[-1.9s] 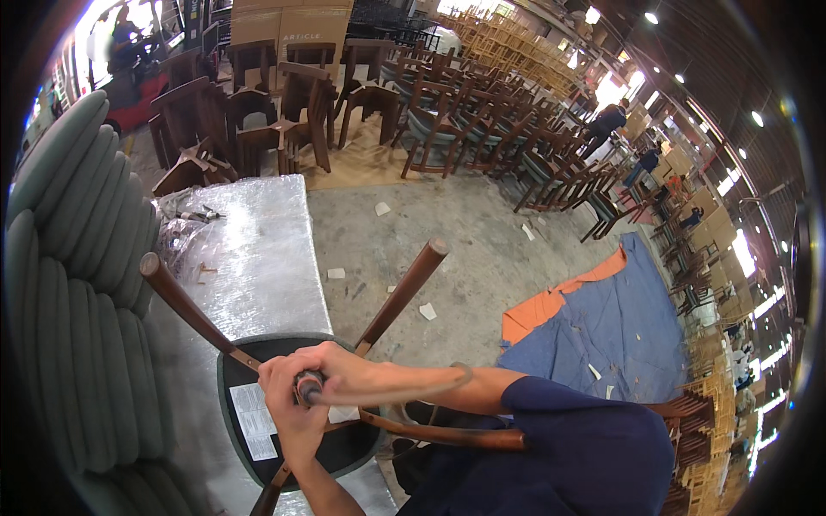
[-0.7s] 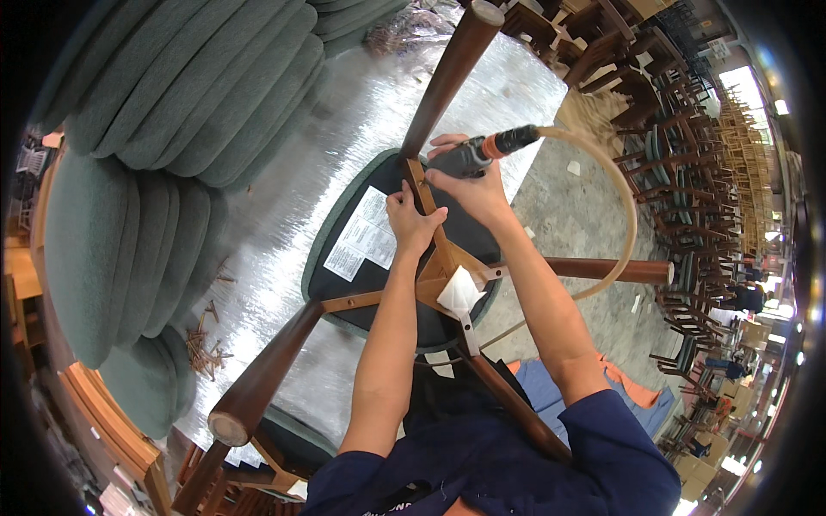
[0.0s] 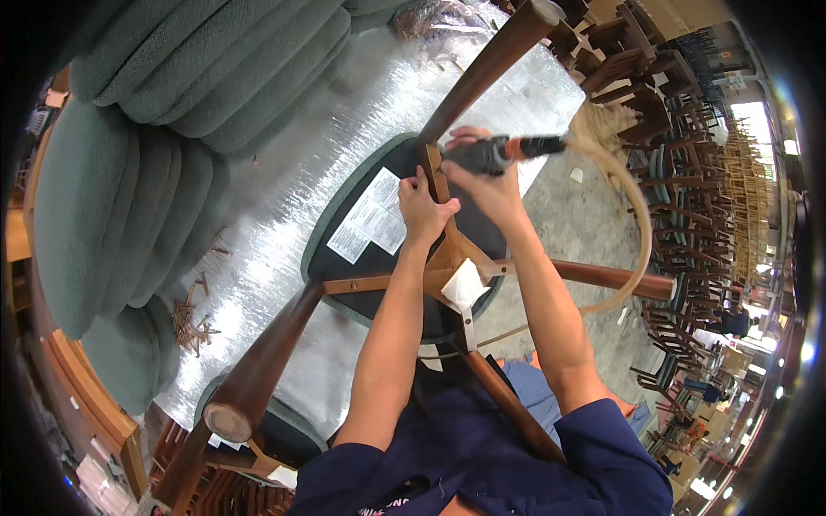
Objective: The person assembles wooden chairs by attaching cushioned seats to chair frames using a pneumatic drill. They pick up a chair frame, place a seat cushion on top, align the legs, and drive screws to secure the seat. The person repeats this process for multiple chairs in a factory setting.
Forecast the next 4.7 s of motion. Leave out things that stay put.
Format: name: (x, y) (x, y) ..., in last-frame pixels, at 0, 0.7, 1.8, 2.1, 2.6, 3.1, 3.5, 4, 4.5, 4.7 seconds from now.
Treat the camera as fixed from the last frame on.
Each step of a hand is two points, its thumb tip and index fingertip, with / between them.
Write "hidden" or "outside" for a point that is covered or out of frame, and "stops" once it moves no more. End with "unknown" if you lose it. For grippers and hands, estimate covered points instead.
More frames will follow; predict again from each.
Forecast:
pneumatic drill with air hose: (488, 155) (503, 151) (476, 216) (423, 260) (367, 302) (358, 302) (363, 287) (404, 275) (392, 272) (381, 280)
wooden chair with green cushioned seat: (419, 255) (419, 251) (394, 280) (394, 292) (402, 246) (417, 260) (409, 273) (368, 310) (365, 320) (385, 315)
left hand: (456, 204)/(416, 167) (457, 205)/(415, 169) (371, 292)/(350, 280) (382, 288)/(351, 272) (373, 285)/(357, 276) (375, 281)/(352, 268) (343, 285)/(316, 256) (345, 279)/(331, 256) (342, 274)/(328, 252) (346, 275)/(327, 243)
right hand: (450, 164)/(458, 136) (465, 160)/(474, 137) (430, 229)/(434, 188) (380, 284)/(379, 247) (347, 315)/(341, 294) (349, 321)/(327, 291) (345, 311)/(339, 286) (363, 299)/(363, 283) (351, 291)/(353, 264) (344, 293)/(347, 273)

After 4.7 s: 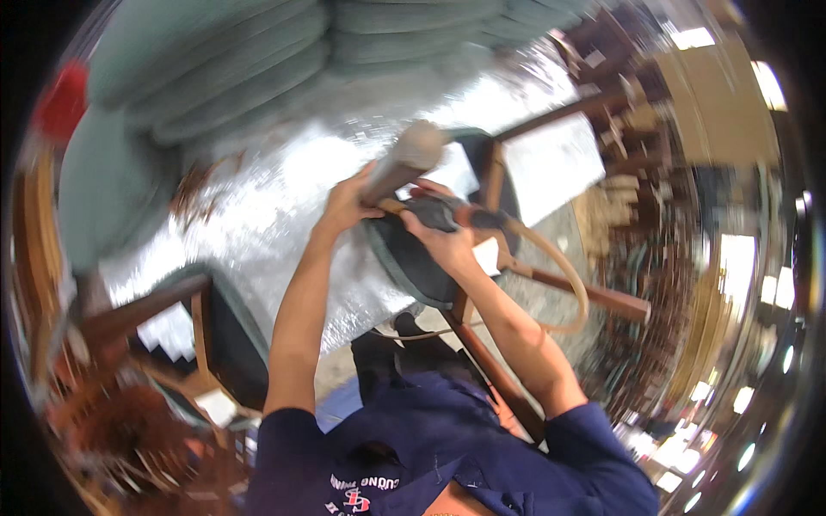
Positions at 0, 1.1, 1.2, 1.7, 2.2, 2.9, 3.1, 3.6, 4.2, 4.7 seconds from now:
pneumatic drill with air hose: (445, 213) (433, 354) (406, 343) hidden hidden hidden hidden hidden (357, 293) (357, 293)
wooden chair with green cushioned seat: (445, 239) (589, 368) (589, 368) (589, 368) (589, 368) (569, 462) (546, 475) (535, 459) (488, 436) (534, 429)
left hand: (380, 216)/(378, 181) (467, 357)/(455, 365) (497, 359)/(482, 351) (492, 374)/(495, 352) (507, 349)/(505, 340) (635, 420)/(624, 425) (605, 428)/(597, 430) (558, 409)/(554, 403) (320, 465)/(321, 467) (223, 487)/(208, 480)
right hand: (406, 212)/(416, 197) (484, 404)/(494, 385) (464, 405)/(478, 382) (473, 421)/(471, 419) (424, 425)/(424, 422) (528, 486)/(543, 478) (495, 508)/(509, 503) (542, 481)/(541, 479) (539, 418)/(538, 414) (376, 485)/(378, 468)

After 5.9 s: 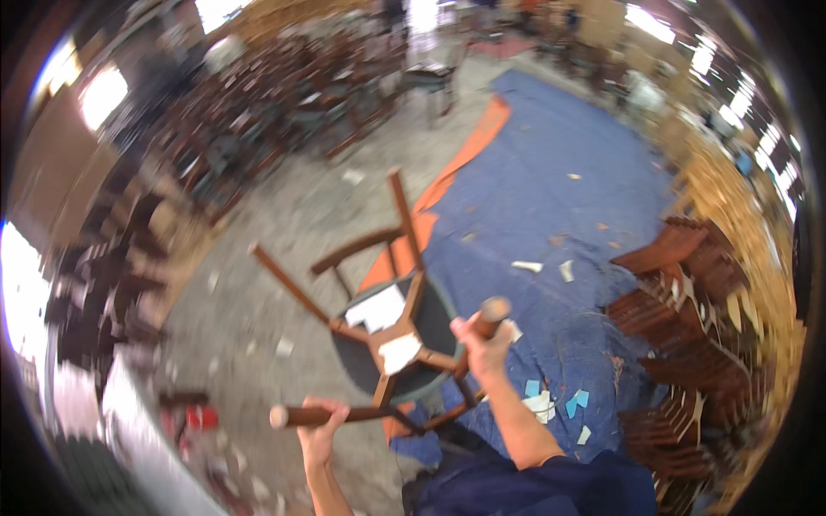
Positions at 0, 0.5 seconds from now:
left hand: (347, 417)/(331, 414) (374, 410)/(361, 399)
right hand: (461, 329)/(472, 336) (456, 373)/(463, 360)

